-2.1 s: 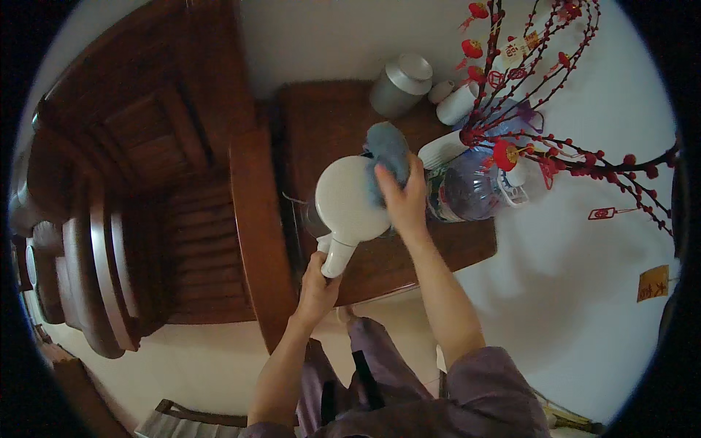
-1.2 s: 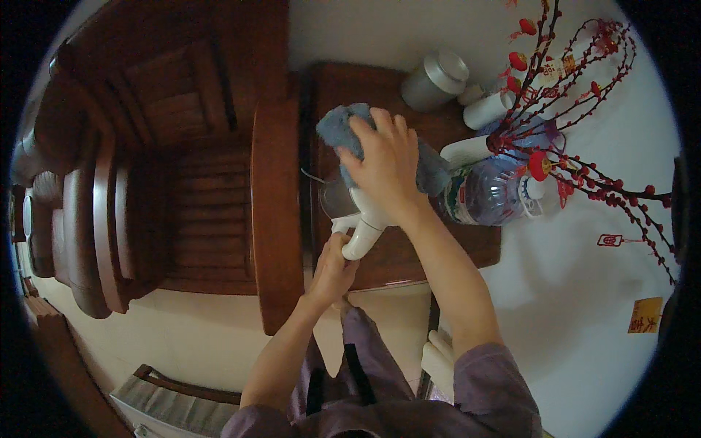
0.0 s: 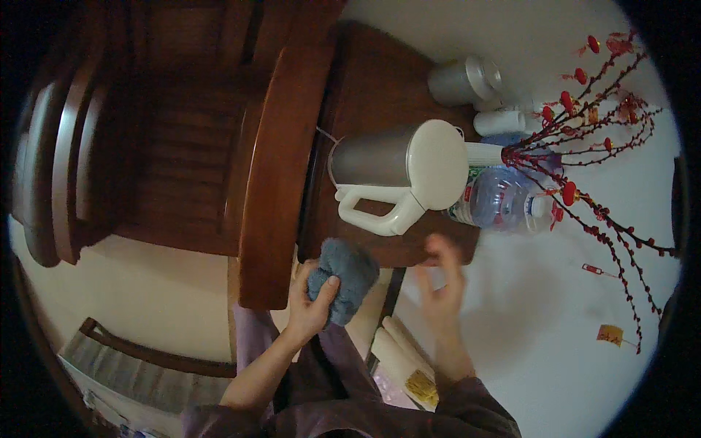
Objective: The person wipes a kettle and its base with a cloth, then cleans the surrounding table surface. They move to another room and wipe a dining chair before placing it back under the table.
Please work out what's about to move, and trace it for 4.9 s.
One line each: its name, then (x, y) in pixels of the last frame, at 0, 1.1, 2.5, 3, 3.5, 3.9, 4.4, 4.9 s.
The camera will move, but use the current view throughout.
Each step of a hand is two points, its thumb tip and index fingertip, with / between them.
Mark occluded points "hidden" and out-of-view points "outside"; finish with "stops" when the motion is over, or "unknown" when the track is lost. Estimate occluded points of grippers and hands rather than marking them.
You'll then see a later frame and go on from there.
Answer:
blue-grey cleaning cloth: (344, 276) (351, 206) (334, 203) (342, 202) (344, 271) (362, 236) (357, 223) (352, 209)
left hand: (341, 283)/(329, 266) (379, 251)/(371, 217) (353, 212)/(343, 205) (359, 198)/(359, 195) (376, 304)/(378, 281) (349, 238)/(346, 213) (354, 233)/(350, 212) (353, 233)/(351, 213)
right hand: (409, 273)/(432, 237) (419, 218)/(408, 197) (418, 221)/(407, 196) (409, 213)/(400, 190) (379, 277)/(382, 263) (372, 242)/(377, 220) (349, 235)/(358, 221) (349, 230)/(355, 204)

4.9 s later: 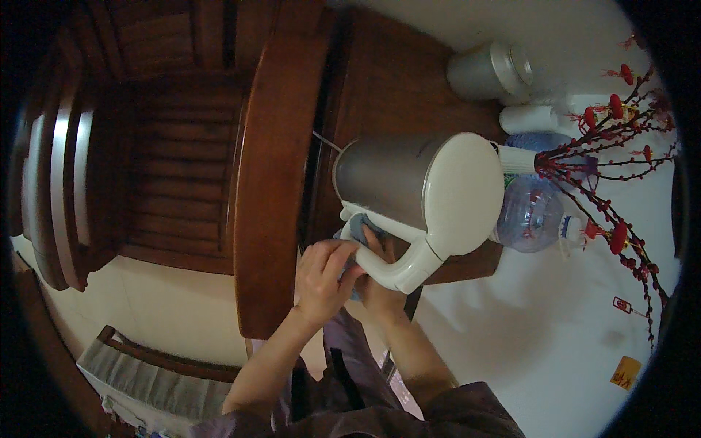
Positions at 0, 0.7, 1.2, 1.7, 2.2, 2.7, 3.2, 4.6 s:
steel electric kettle with white lid and handle: (418, 189) (418, 189) (418, 189) (407, 192) (409, 189) (415, 189) (436, 193) (485, 180)
blue-grey cleaning cloth: (359, 235) (355, 234) (353, 279) (347, 208) (350, 232) (349, 228) (355, 206) (264, 306)
left hand: (359, 266)/(354, 247) (362, 264)/(357, 243) (352, 277)/(344, 265) (358, 223)/(346, 201) (350, 217)/(342, 211) (349, 235)/(347, 217) (355, 190)/(346, 177) (241, 304)/(239, 292)
right hand: (357, 258)/(362, 231) (358, 252)/(368, 228) (369, 302)/(371, 273) (413, 288)/(401, 241) (409, 285)/(404, 246) (422, 287)/(414, 257) (433, 274)/(451, 249) (532, 296)/(531, 302)

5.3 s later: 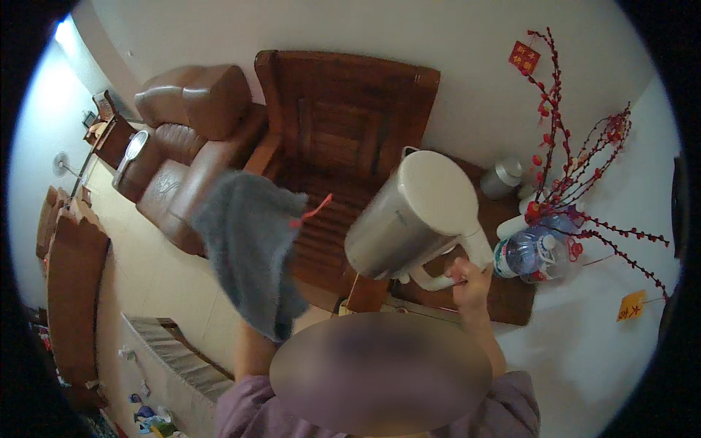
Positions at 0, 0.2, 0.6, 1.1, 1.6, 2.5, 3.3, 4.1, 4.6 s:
steel electric kettle with white lid and handle: (410, 217) (398, 224) (383, 215) (389, 245) (420, 240) (398, 205) (401, 208) (370, 243) (348, 285)
blue-grey cleaning cloth: (252, 246) (311, 248) (350, 256) (340, 241) (352, 251) (366, 278) (360, 216) (327, 234) (348, 245)
left hand: (247, 228)/(261, 217) (336, 248)/(339, 236) (384, 271)/(381, 250) (376, 205)/(382, 204) (361, 231)/(372, 225) (363, 246)/(373, 242) (409, 237)/(396, 210) (335, 217)/(339, 208) (369, 256)/(361, 253)
right hand: (459, 259)/(461, 250) (439, 270)/(442, 259) (417, 275)/(418, 276) (455, 281)/(455, 251) (510, 245)/(505, 247) (473, 234)/(473, 241) (420, 265)/(426, 246) (389, 305)/(396, 303) (373, 310)/(379, 302)

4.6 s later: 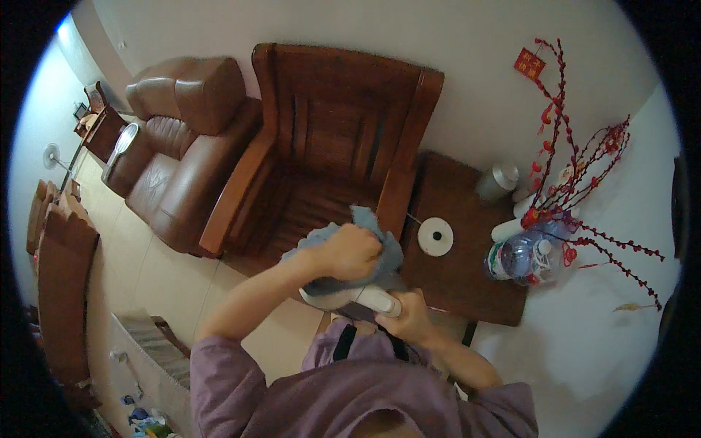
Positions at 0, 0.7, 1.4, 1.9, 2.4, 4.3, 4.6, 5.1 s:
steel electric kettle with white lid and handle: (348, 290) (364, 258) (393, 265) (387, 254) (397, 227) (431, 240) (423, 229) (401, 229)
blue-grey cleaning cloth: (348, 250) (318, 255) (362, 244) (351, 249) (334, 269) (411, 257) (378, 258) (365, 289)
left hand: (370, 261)/(362, 257) (322, 247)/(322, 228) (378, 289)/(379, 275) (344, 296)/(351, 276) (325, 291)/(328, 285) (408, 235)/(398, 229) (402, 230)/(390, 225) (377, 220)/(367, 221)
right hand: (374, 316)/(380, 308) (389, 307)/(393, 304) (377, 299)/(382, 286) (397, 281)/(399, 276) (388, 279)/(398, 267) (384, 314)/(393, 296) (364, 262)/(369, 258) (373, 315)/(373, 298)

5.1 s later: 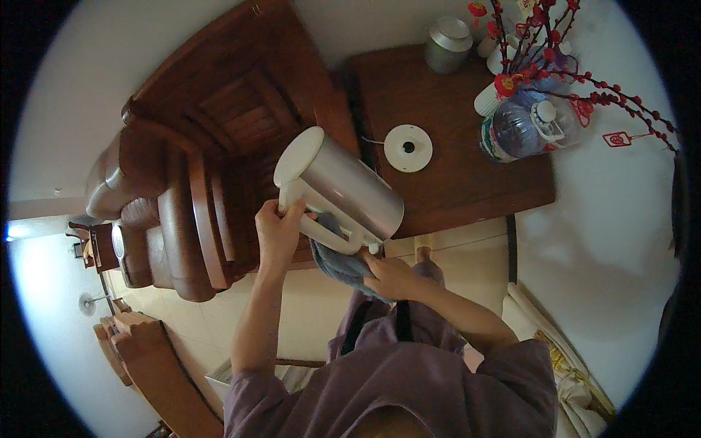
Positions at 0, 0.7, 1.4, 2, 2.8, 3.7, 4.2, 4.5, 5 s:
steel electric kettle with white lid and handle: (337, 189) (303, 197) (270, 196) (264, 184) (265, 194) (277, 187) (287, 194) (307, 222) (346, 255)
blue-grey cleaning cloth: (345, 263) (314, 228) (314, 211) (356, 210) (332, 198) (375, 189) (314, 204) (365, 196) (334, 184)
left hand: (299, 202)/(295, 204) (255, 194)/(271, 199) (211, 184)/(234, 191) (187, 176)/(211, 175) (191, 210)/(210, 199) (178, 207)/(197, 203) (253, 259)/(257, 232) (283, 300)/(272, 269) (297, 314)/(288, 279)
right hand: (367, 284)/(364, 261) (301, 255)/(301, 227) (316, 235)/(293, 217) (361, 219)/(359, 199) (329, 233)/(330, 203) (376, 209)/(387, 187) (310, 253)/(308, 224) (368, 162)/(353, 148) (320, 185)/(301, 180)

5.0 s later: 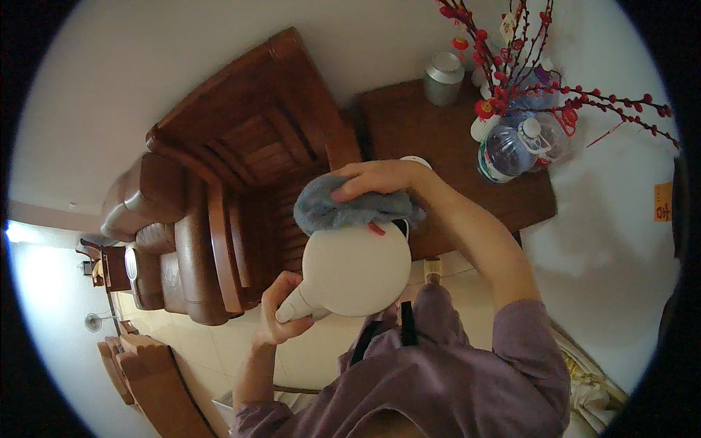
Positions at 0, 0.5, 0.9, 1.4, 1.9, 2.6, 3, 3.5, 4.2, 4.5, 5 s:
steel electric kettle with white lid and handle: (356, 266) (349, 256) (346, 237) (316, 256) (324, 251) (309, 239) (309, 171) (319, 137) stops
blue-grey cleaning cloth: (345, 205) (354, 208) (355, 261) (443, 199) (425, 173) (417, 198) (423, 204) (444, 199) (440, 176) (435, 177) (429, 173)
left hand: (312, 319)/(305, 288) (309, 301)/(293, 282) (323, 285)/(308, 277) (294, 303)/(279, 297) (297, 299)/(286, 295) (278, 285)/(282, 280) (305, 207)/(294, 208) (318, 158)/(307, 162) (327, 166)/(301, 162) (311, 189)/(287, 177) (391, 212)/(381, 207)
right hand: (333, 202)/(317, 201) (350, 206)/(349, 183) (349, 286)/(345, 253) (446, 181)/(454, 174) (419, 165)/(425, 153) (398, 202)/(394, 196) (415, 218)/(416, 202) (443, 212)/(451, 194) (436, 176)/(447, 157) (431, 174)/(439, 153) (422, 171)/(411, 163)

